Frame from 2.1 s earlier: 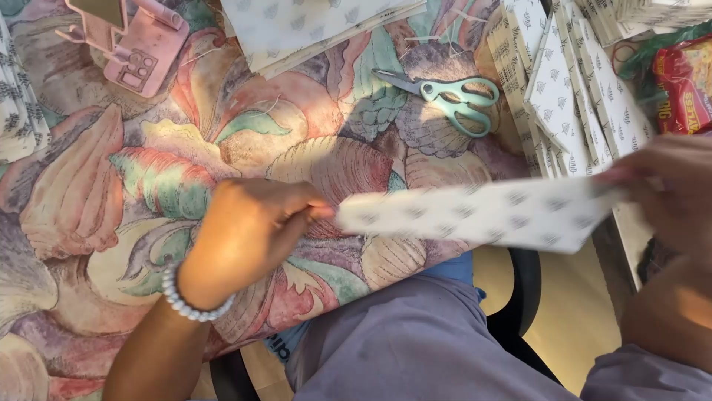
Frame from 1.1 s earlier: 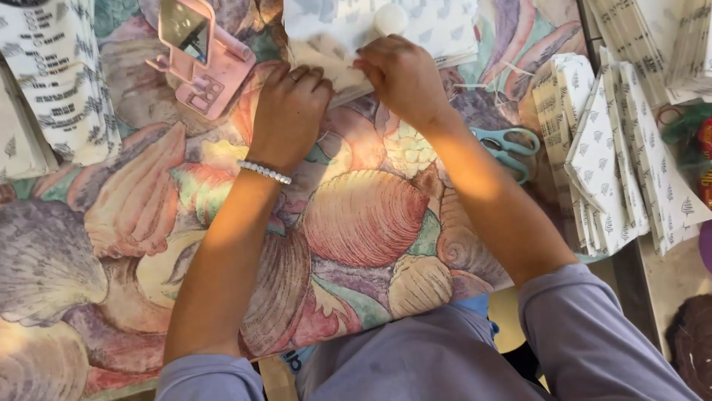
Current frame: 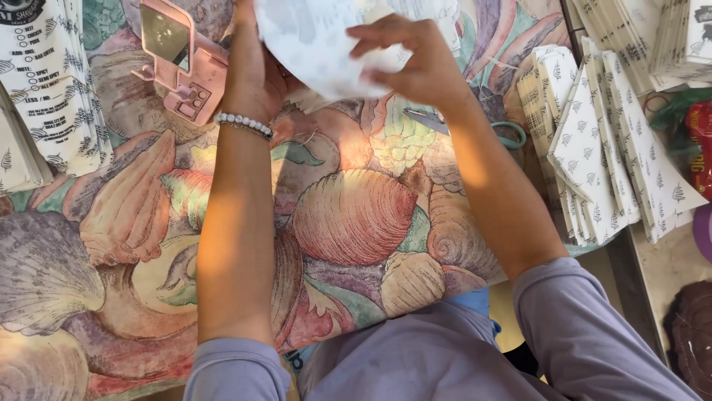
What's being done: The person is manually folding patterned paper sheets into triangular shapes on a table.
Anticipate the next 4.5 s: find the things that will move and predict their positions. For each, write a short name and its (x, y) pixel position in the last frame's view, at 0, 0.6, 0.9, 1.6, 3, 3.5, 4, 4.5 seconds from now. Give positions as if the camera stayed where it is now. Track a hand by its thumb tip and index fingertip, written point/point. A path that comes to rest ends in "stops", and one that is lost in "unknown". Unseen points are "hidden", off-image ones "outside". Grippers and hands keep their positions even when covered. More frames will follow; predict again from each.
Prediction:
white leaf-patterned paper sheet: (339, 39) (226, 177) (274, 298) (385, 398) (415, 394) (410, 399) (408, 398) outside
left hand: outside/(298, 19) (225, 160)/(223, 145) (228, 219)/(221, 198) (269, 237)/(271, 229) (275, 260)/(279, 250) (285, 264)/(284, 249) (297, 259)/(296, 245) (313, 263)/(310, 240)
right hand: (361, 69)/(351, 29) (372, 45)/outside (381, 144)/(389, 80) (420, 194)/(450, 141) (435, 209)/(463, 173) (443, 217)/(469, 177) (439, 217)/(463, 196) (449, 213)/(469, 199)

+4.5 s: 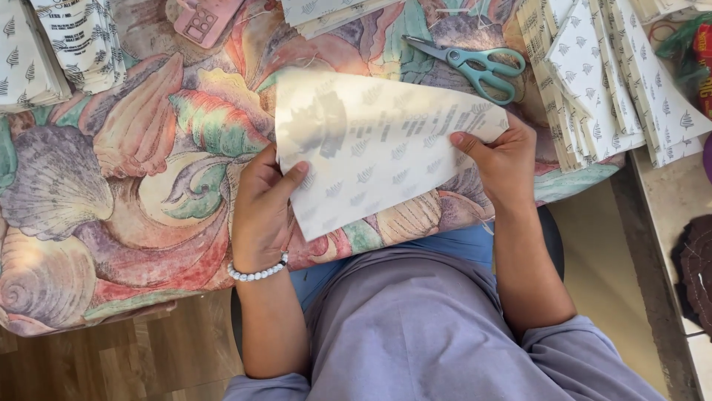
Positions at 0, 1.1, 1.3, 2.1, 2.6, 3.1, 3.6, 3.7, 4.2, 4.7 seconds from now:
white leaf-patterned paper sheet: (373, 143) (386, 200) (386, 199) (394, 192) (385, 135) (385, 112) (384, 107) (373, 109) (364, 112) (378, 182)
left hand: (307, 162)/(305, 140) (331, 159)/(326, 104) (343, 163)/(333, 103) (343, 163)/(351, 117) (327, 151)/(322, 128) (306, 144)/(298, 127) (299, 142)/(307, 158) (297, 142)/(304, 162) (294, 147)/(293, 174) (296, 191)/(304, 187)
right hand: (444, 130)/(464, 116) (380, 142)/(385, 119) (358, 127)/(355, 140) (399, 65)/(407, 73) (456, 120)/(480, 61) (463, 114)/(497, 71) (444, 126)/(485, 80) (449, 122)/(507, 67) (396, 64)/(398, 38) (384, 113)/(383, 117)

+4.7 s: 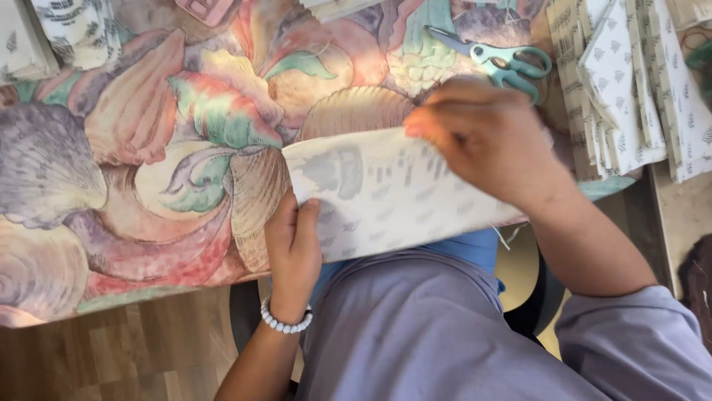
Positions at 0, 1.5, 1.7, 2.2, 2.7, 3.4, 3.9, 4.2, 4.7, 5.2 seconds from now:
white leaf-patterned paper sheet: (395, 192) (374, 189) (376, 182) (376, 195) (384, 186) (389, 177) (383, 184) (382, 189) stops
left hand: (307, 197)/(315, 192) (307, 136)/(310, 132) (302, 138)/(303, 134) (307, 139)/(322, 126) (306, 156)/(323, 126) (310, 155)/(326, 125) (312, 157)/(328, 124) (313, 156)/(338, 126) (318, 163)/(347, 127) (318, 163)/(350, 129)
right hand: (408, 121)/(406, 124) (374, 136)/(351, 132) (373, 137)/(345, 132) (374, 138)/(346, 135) (449, 113)/(396, 117) (442, 124)/(429, 124) (457, 121)/(429, 126) (460, 129)/(430, 125) (453, 137)/(411, 132) (446, 135)/(401, 133)

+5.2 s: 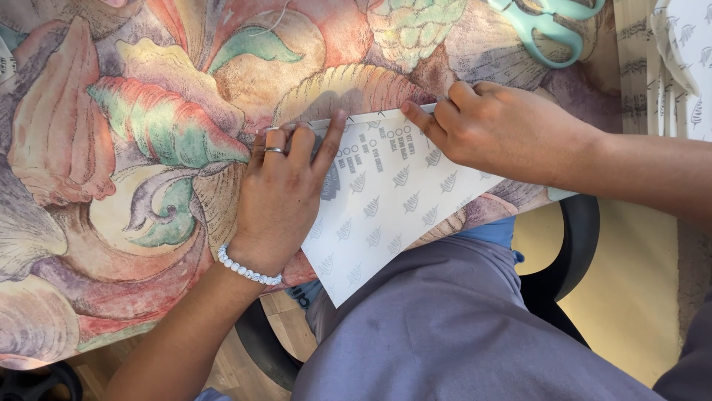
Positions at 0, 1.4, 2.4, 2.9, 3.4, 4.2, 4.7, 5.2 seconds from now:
white leaf-patterned paper sheet: (384, 187) (393, 181) (380, 191) (388, 182) (388, 187) (450, 122) (378, 75) (433, 156)
left hand: (307, 160)/(341, 114) (327, 151)/(350, 109) (304, 158)/(337, 113) (298, 161)/(334, 116) (317, 155)/(347, 118) (384, 126)/(362, 125) (303, 147)/(303, 152) (272, 148)/(263, 97)
right hand: (468, 107)/(408, 109) (490, 106)/(488, 104) (403, 123)/(393, 125) (495, 104)/(485, 98) (394, 124)/(388, 114) (555, 130)/outside (413, 113)/(434, 55) (438, 119)/(388, 73)

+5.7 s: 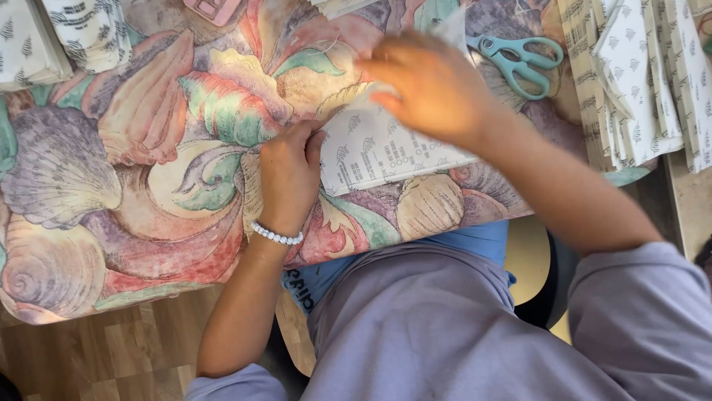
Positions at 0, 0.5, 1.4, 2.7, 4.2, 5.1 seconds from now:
white leaf-patterned paper sheet: (395, 139) (435, 131) (429, 139) stops
left hand: (319, 133)/(323, 126) (344, 179)/(352, 172) (352, 194)/(356, 187) (356, 198)/(364, 187) (348, 194)/(361, 177) (338, 193)/(358, 179)
right hand: (378, 107)/(359, 75) (374, 214)/(363, 198) (391, 180)/(387, 181) (434, 170)/(433, 171) (445, 165)/(442, 169) (412, 174)/(411, 176)

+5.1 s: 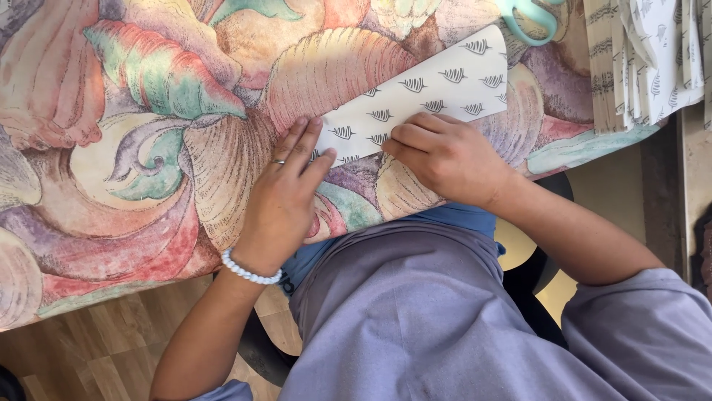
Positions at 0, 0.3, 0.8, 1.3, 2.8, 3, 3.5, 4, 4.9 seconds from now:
left hand: (309, 173)/(332, 155) (307, 181)/(341, 155) (315, 179)/(345, 163) (326, 175)/(347, 154) (320, 176)/(354, 158) (338, 151)/(347, 162) (342, 152)/(355, 146) (349, 150)/(361, 140) (339, 127)/(335, 105)
right hand: (394, 149)/(392, 150) (389, 153)/(380, 155) (414, 143)/(411, 140) (377, 136)/(350, 112) (468, 122)/(452, 122) (469, 121)/(451, 122) (449, 125)/(442, 121) (444, 67)/(417, 56) (455, 113)/(453, 126)

